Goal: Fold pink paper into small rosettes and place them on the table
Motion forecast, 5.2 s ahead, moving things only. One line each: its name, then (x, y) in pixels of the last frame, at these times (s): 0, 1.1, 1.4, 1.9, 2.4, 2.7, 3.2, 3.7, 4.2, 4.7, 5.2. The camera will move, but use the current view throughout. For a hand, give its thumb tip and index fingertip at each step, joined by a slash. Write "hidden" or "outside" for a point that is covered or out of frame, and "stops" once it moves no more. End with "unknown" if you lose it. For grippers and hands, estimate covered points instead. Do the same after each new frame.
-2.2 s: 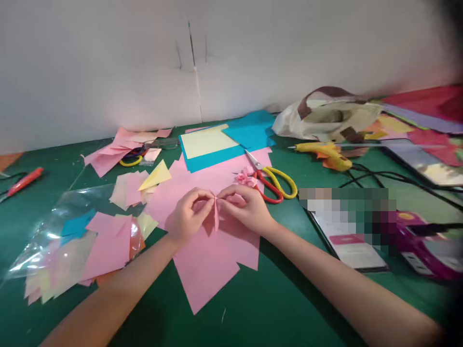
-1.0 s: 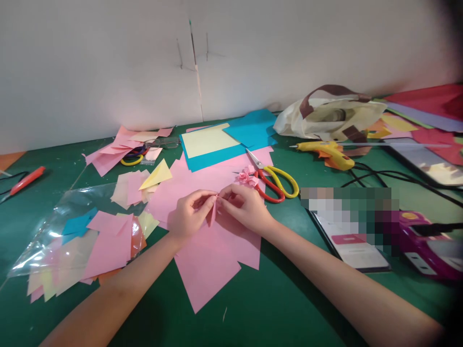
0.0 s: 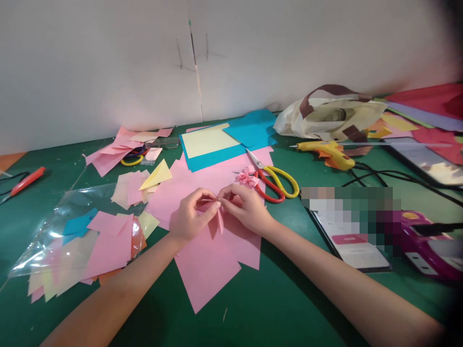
small folded pink paper: (219, 216) (216, 205) (216, 200) (216, 204) (226, 207) (220, 204) (216, 200) (219, 192) (219, 196) (215, 198) (212, 195)
left hand: (218, 202)/(217, 201) (222, 206)/(216, 214) (219, 200)/(217, 205) (222, 205)/(221, 214) (220, 203)/(219, 219) (217, 197)/(218, 214) (218, 199)/(218, 205) (209, 191)/(206, 214) (216, 196)/(216, 213) (215, 197)/(213, 209) (212, 191)/(212, 190)
right hand: (221, 200)/(220, 201) (220, 197)/(222, 202) (220, 196)/(218, 197) (217, 201)/(218, 203) (220, 196)/(220, 202) (218, 195)/(218, 202) (221, 196)/(217, 200) (227, 187)/(222, 190) (228, 190)/(223, 196) (229, 193)/(215, 191) (224, 196)/(214, 197)

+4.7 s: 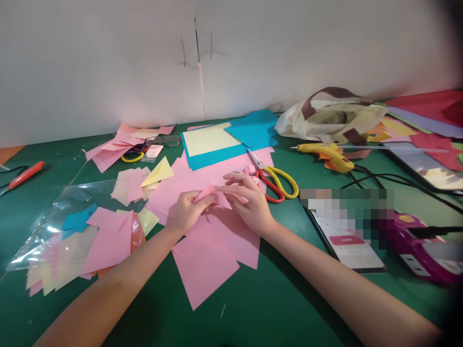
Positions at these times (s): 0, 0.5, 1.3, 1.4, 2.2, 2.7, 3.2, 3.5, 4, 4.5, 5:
small folded pink paper: (216, 197) (213, 193) (213, 194) (213, 194) (212, 193) (212, 192) (215, 186) (216, 188) stops
left hand: (215, 195)/(213, 208) (212, 190)/(212, 189) (219, 200)/(218, 200) (219, 199)/(219, 197) (216, 199)/(216, 186) (216, 198)/(214, 183) (215, 198)/(210, 178) (220, 201)/(209, 177) (215, 195)/(209, 182) (209, 192)/(204, 176) (214, 196)/(210, 192)
right hand: (229, 192)/(215, 190) (224, 195)/(215, 195) (224, 189)/(225, 192) (225, 189)/(226, 190) (223, 192)/(219, 192) (224, 191)/(219, 187) (221, 197)/(219, 174) (222, 194)/(220, 177) (219, 197)/(216, 184) (219, 197)/(213, 206) (219, 199)/(219, 188)

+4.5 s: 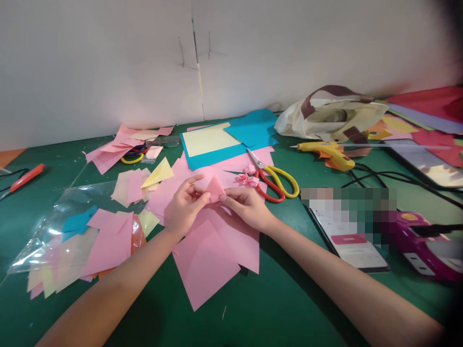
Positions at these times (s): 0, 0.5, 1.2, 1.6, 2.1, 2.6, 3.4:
small folded pink paper: (214, 189) (218, 189) (215, 193) (214, 196) (215, 200) (216, 204) (213, 204)
left hand: (209, 193)/(204, 177) (214, 196)/(210, 192) (214, 195)/(214, 192) (210, 192)/(211, 197) (216, 196)/(213, 198) (217, 198)/(216, 200) (215, 195)/(214, 203)
right hand: (219, 197)/(213, 207) (219, 200)/(219, 188) (227, 194)/(227, 195) (227, 203)/(214, 206) (225, 204)/(220, 210) (223, 200)/(236, 200) (221, 201)/(220, 186)

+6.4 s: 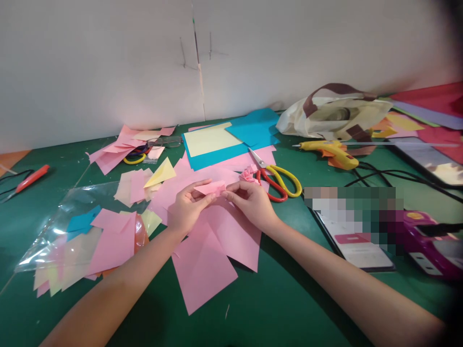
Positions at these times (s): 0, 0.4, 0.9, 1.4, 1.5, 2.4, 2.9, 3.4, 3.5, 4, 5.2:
left hand: (216, 193)/(210, 180) (215, 193)/(210, 181) (219, 195)/(214, 184) (217, 193)/(211, 184) (218, 194)/(212, 184) (218, 194)/(216, 191) (219, 196)/(218, 191) (219, 194)/(220, 193) stops
right hand: (222, 193)/(224, 196) (223, 195)/(228, 194) (223, 194)/(224, 185) (225, 195)/(226, 198) (226, 195)/(226, 199) (224, 195)/(223, 198) stops

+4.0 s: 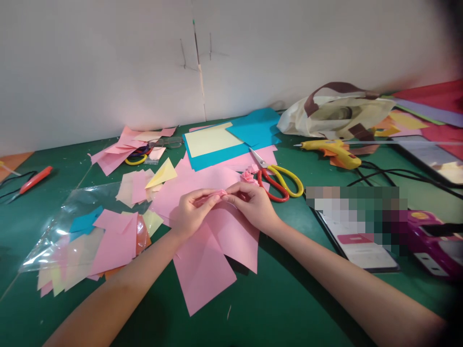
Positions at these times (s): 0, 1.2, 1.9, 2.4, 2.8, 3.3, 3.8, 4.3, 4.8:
left hand: (221, 195)/(223, 193) (219, 195)/(221, 195) (216, 195)/(215, 196) (221, 201)/(217, 204) (218, 195)/(211, 197) (219, 194)/(223, 197) (213, 191)/(219, 194) (216, 193)/(217, 197) (218, 194)/(221, 196)
right hand: (222, 196)/(221, 197) (222, 196)/(223, 198) (221, 199)/(221, 200) (227, 194)/(224, 199) (224, 196)/(226, 184) (230, 196)/(221, 195) (229, 201)/(213, 203) (226, 200)/(221, 203) (222, 196)/(222, 199)

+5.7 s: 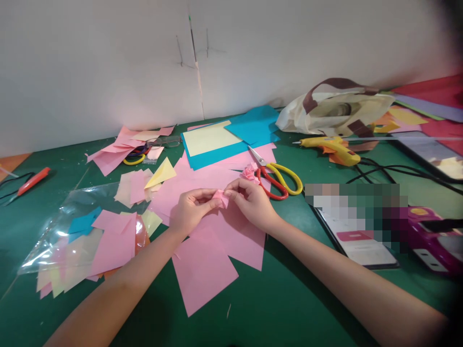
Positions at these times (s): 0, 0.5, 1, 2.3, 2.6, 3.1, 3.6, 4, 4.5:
left hand: (222, 200)/(222, 194) (224, 202)/(220, 198) (218, 198)/(219, 198) (218, 195)/(218, 198) (221, 199)/(219, 195) (221, 199)/(220, 200) (223, 203)/(218, 202) (214, 195)/(208, 186) (217, 196)/(211, 186)
right hand: (227, 191)/(226, 195) (225, 192)/(225, 196) (223, 191)/(223, 194) (219, 194)/(222, 200) (220, 191)/(225, 199) (220, 194)/(226, 202) (223, 194)/(225, 200) (222, 193)/(224, 184) (226, 191)/(222, 185)

